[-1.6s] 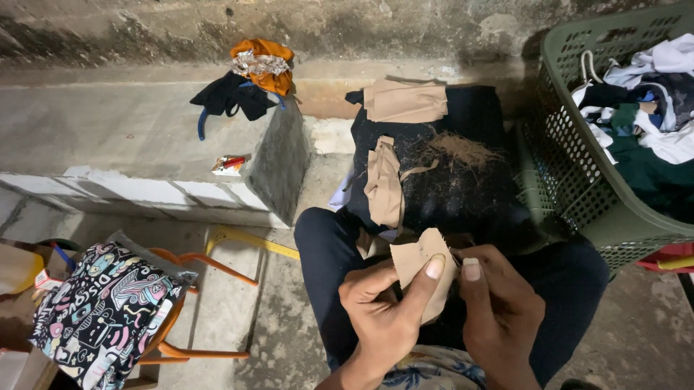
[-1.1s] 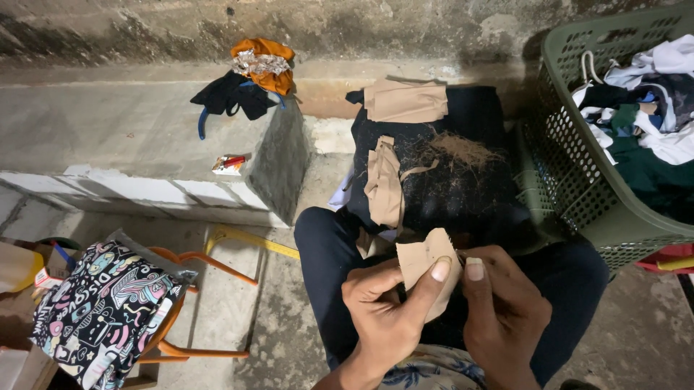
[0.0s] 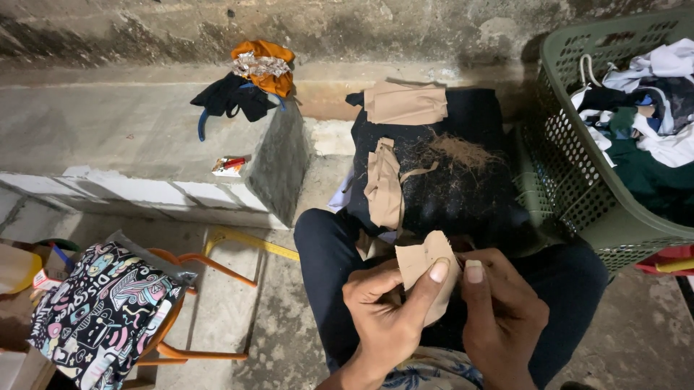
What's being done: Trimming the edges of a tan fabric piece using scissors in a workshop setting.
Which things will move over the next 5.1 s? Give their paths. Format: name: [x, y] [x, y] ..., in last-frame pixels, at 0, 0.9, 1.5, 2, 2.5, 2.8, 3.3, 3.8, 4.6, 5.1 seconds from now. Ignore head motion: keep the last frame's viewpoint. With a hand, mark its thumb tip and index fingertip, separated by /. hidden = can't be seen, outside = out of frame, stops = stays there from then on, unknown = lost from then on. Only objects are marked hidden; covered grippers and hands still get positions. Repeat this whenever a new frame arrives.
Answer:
tan fabric piece: [427, 271] [420, 270] [424, 280] [418, 267] [414, 266] [412, 260] stops
small thread scissors: [461, 264] [456, 266] [451, 266] [480, 278] [455, 264] [453, 262] stops
left hand: [440, 264]/[426, 299] [429, 256]/[425, 282] [425, 257]/[423, 247] [433, 267]/[426, 257] [423, 262]/[408, 243] [423, 262]/[405, 241] [420, 256]/[406, 243] [419, 256]/[402, 239] stops
right hand: [470, 269]/[448, 265] [476, 277]/[455, 250] [467, 278]/[446, 258] [457, 265]/[457, 272] [475, 273]/[449, 252] [466, 269]/[445, 277] [460, 269]/[440, 281] [459, 269]/[438, 279] [457, 268]/[437, 279] [459, 267]/[439, 288]

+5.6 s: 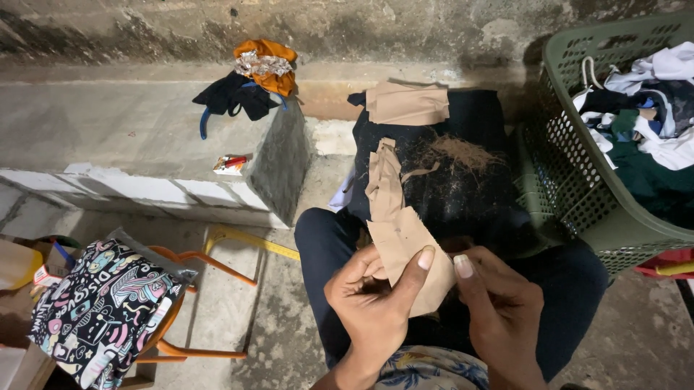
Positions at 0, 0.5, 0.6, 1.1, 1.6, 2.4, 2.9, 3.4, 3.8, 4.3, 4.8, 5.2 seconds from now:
tan fabric piece: [411, 260] [411, 259] [411, 260] [409, 260] [411, 259] [420, 261] [419, 262] [418, 263] [415, 275] [418, 274] [429, 278] [431, 278]
small thread scissors: [452, 260] [451, 260] [451, 260] [450, 261] [451, 259] [457, 261] [456, 261] [454, 262] [470, 281] [456, 269] [461, 264] [462, 262]
left hand: [426, 256]/[407, 239] [425, 258]/[406, 239] [424, 257]/[408, 246] [424, 256]/[405, 240] [424, 257]/[408, 244] [435, 261]/[420, 247] [436, 263]/[418, 245] [436, 264]/[419, 245] [415, 253]/[405, 245] [422, 256]/[404, 240] [441, 271]/[427, 245] [443, 271]/[429, 246]
right hand: [460, 263]/[441, 285] [459, 266]/[440, 282] [459, 269]/[440, 274] [458, 265]/[438, 277] [459, 267]/[439, 266] [464, 263]/[440, 267] [463, 267]/[444, 271] [454, 277]/[447, 249] [447, 274]/[440, 279] [471, 270]/[442, 255] [475, 274]/[447, 271] [475, 271]/[449, 262]

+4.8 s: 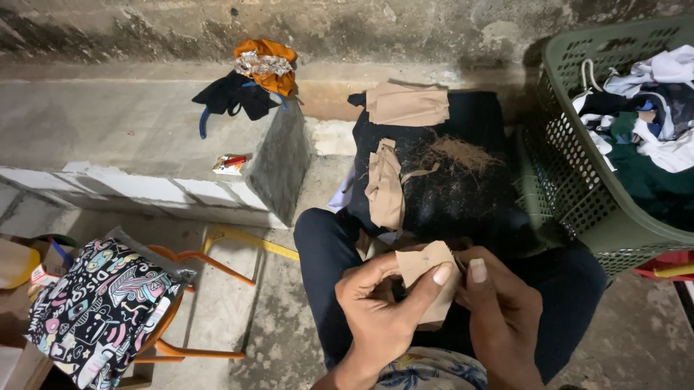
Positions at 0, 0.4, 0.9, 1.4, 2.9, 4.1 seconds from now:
left hand: [442, 272]/[428, 246] [444, 272]/[430, 247] [442, 272]/[426, 246] [444, 271]/[428, 248] [428, 263]/[425, 258] [434, 266]/[426, 265]
right hand: [475, 275]/[447, 272] [475, 272]/[449, 263] [472, 276]/[454, 257] [470, 273]/[448, 266] [469, 273]/[444, 271] [465, 263]/[439, 276]

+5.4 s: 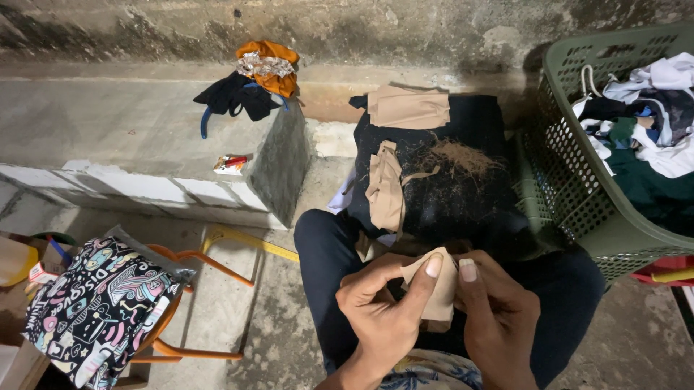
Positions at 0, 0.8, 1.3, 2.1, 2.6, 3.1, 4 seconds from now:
small thread scissors: [455, 263] [456, 261] [457, 260] [455, 260] [456, 259] [457, 253] [479, 277]
left hand: [436, 265]/[431, 262] [438, 262]/[434, 262] [435, 262]/[431, 265] [434, 262]/[429, 268] [437, 264]/[433, 269] [441, 264]/[438, 265] [438, 279]/[409, 296]
right hand: [465, 270]/[438, 278] [467, 268]/[442, 276] [466, 268]/[441, 268] [468, 266]/[442, 262] [467, 269]/[445, 253] [467, 263]/[443, 269] [449, 261]/[448, 276]

